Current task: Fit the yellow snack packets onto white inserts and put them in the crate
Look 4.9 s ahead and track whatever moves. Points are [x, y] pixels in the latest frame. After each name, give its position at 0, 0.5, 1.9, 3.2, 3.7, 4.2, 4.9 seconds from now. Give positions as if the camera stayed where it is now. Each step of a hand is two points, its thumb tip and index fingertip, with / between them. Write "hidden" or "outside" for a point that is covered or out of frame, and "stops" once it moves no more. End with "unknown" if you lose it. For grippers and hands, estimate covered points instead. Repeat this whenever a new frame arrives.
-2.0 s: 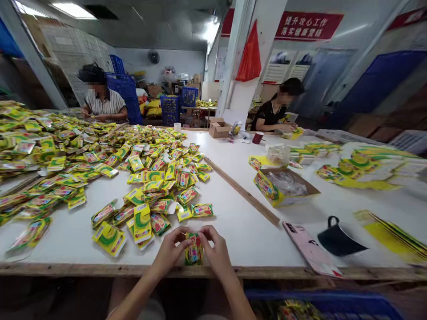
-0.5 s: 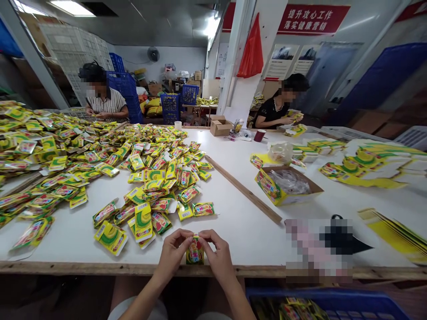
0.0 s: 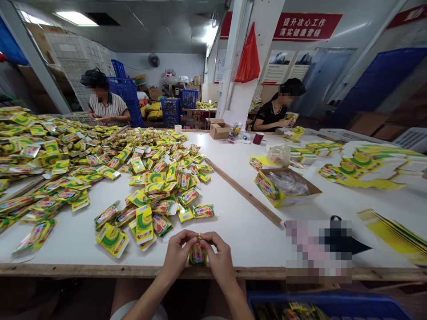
yellow snack packet: [204, 212] [208, 213] [195, 246] [273, 297] hidden hidden hidden
yellow snack packet: [185, 214] [185, 214] [185, 214] [187, 214] [184, 220] [198, 240] [197, 248]
left hand: [199, 238]/[201, 237] [214, 223]/[210, 209] [194, 234]/[196, 226] [190, 225]/[193, 214] [188, 238]/[185, 234] [191, 234]/[193, 234] [194, 234]/[194, 225]
right hand: [202, 238]/[198, 238] [271, 287]/[268, 284] [204, 231]/[201, 227] [261, 261]/[263, 266] [215, 253]/[215, 260] [207, 236]/[211, 228] [204, 230]/[201, 225]

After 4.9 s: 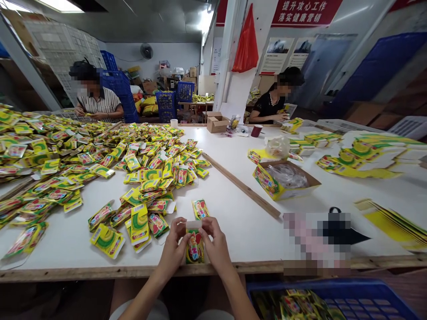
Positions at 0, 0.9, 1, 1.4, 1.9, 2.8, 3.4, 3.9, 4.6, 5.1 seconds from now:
yellow snack packet: [200, 210] [200, 210] [200, 210] [202, 211] [202, 240] [204, 248] [204, 248] [233, 255] hidden hidden
yellow snack packet: [139, 223] [139, 223] [139, 223] [139, 223] [139, 223] [139, 223] [139, 223] [139, 223] [169, 232] [185, 241]
left hand: [191, 231]/[191, 222] [193, 234]/[196, 231] [193, 234]/[197, 230] [202, 212]/[197, 199] [200, 234]/[198, 225] [202, 238]/[205, 234] [202, 233]/[206, 234] [183, 230]/[181, 218] [172, 243]/[166, 218] [187, 252]/[184, 228]
right hand: [201, 227]/[199, 222] [197, 232]/[195, 231] [203, 234]/[200, 233] [268, 267]/[268, 269] [213, 240]/[214, 234] [210, 238]/[206, 235] [211, 233]/[208, 234] [243, 248]/[240, 246] [201, 243]/[197, 238] [196, 241]/[192, 240]

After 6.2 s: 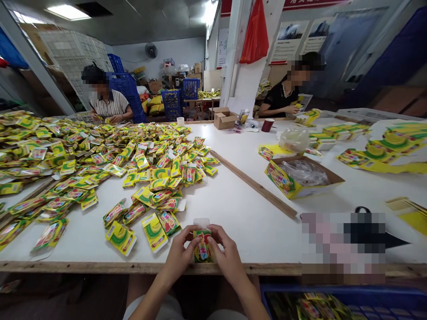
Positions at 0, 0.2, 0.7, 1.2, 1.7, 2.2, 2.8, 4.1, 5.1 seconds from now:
yellow snack packet: [203, 244] [203, 244] [204, 246] [202, 245] [203, 245] [296, 289] hidden hidden hidden
yellow snack packet: [154, 232] [154, 232] [154, 232] [154, 232] [154, 232] [153, 231] [153, 235] [176, 247] [176, 246]
left hand: [199, 237]/[201, 228] [200, 235]/[203, 231] [201, 231]/[203, 231] [198, 229]/[201, 228] [199, 233]/[202, 231] [153, 241]/[168, 226] [152, 238]/[161, 224] [179, 234]/[180, 225] [182, 229]/[184, 228]
right hand: [209, 236]/[206, 228] [209, 232]/[205, 231] [207, 231]/[204, 232] [206, 227]/[204, 229] [206, 228]/[205, 232] [288, 262]/[289, 259] [222, 256]/[218, 259] [190, 229]/[188, 219] [186, 227]/[188, 231]

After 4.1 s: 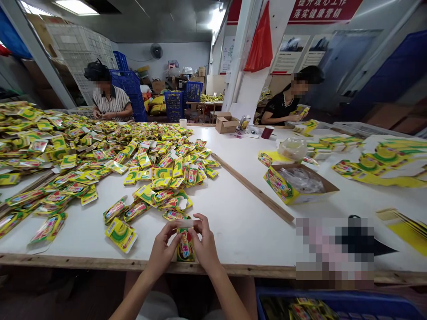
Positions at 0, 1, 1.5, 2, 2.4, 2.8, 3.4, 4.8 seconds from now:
yellow snack packet: [185, 244] [187, 244] [218, 249] hidden hidden hidden hidden hidden
yellow snack packet: [173, 215] [173, 215] [173, 215] [183, 223] [194, 235] [195, 245] [197, 245] hidden
left hand: [182, 233]/[183, 225] [185, 228]/[186, 228] [179, 229]/[186, 220] [182, 232]/[192, 220] [199, 240]/[189, 221] [194, 238]/[196, 231] [196, 234]/[198, 231] [179, 214]/[182, 216]
right hand: [192, 229]/[191, 219] [190, 226]/[190, 230] [223, 236]/[218, 238] [233, 257]/[231, 263] [202, 235]/[196, 227] [201, 233]/[198, 230] [203, 233]/[199, 231] [274, 265]/[269, 262]

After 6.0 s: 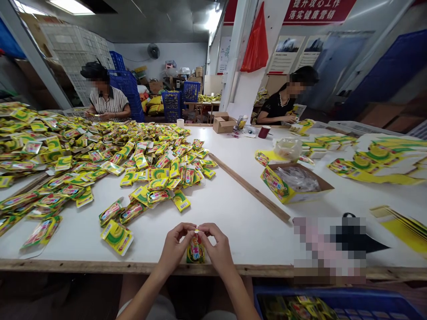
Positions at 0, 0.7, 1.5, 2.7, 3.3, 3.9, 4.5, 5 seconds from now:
yellow snack packet: [157, 196] [157, 196] [165, 206] [199, 245] [196, 248] [198, 249] hidden hidden
yellow snack packet: hidden hidden hidden [144, 198] [144, 198] [144, 198] [154, 191] [194, 232]
left hand: [194, 231]/[196, 230] [193, 229]/[195, 230] [169, 210]/[166, 199] [200, 237]/[203, 234] [196, 232]/[198, 231] [193, 236]/[198, 233] [161, 198]/[169, 189] [190, 236]/[184, 230]
right hand: [201, 231]/[197, 231] [200, 227]/[199, 231] [246, 264]/[245, 262] [205, 234]/[203, 232] [201, 230]/[200, 232] [206, 237]/[203, 236] [252, 264]/[252, 268] [199, 232]/[204, 221]

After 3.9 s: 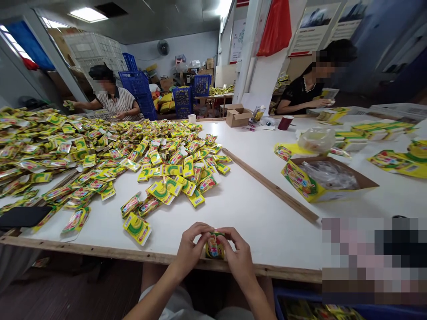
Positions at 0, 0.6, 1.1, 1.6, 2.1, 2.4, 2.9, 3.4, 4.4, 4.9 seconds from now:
yellow snack packet: [161, 193] [169, 186] [211, 229] [206, 240] [206, 241] [206, 242] [207, 241] [206, 242] [206, 239] [226, 246]
left hand: [209, 232]/[214, 229] [175, 193]/[183, 185] [205, 232]/[199, 226] [206, 238]/[205, 219] [206, 236]/[208, 228] [206, 235]/[207, 227] [205, 231]/[211, 223] [205, 228]/[208, 225] [205, 226]/[207, 226] [195, 232]/[196, 220]
right hand: [223, 234]/[219, 233] [274, 265]/[274, 270] [214, 229]/[220, 218] [215, 232]/[214, 225] [214, 227]/[211, 221] [214, 226]/[209, 221] [216, 225]/[217, 221] [210, 228]/[209, 227] [212, 225]/[210, 229] [232, 236]/[228, 232]

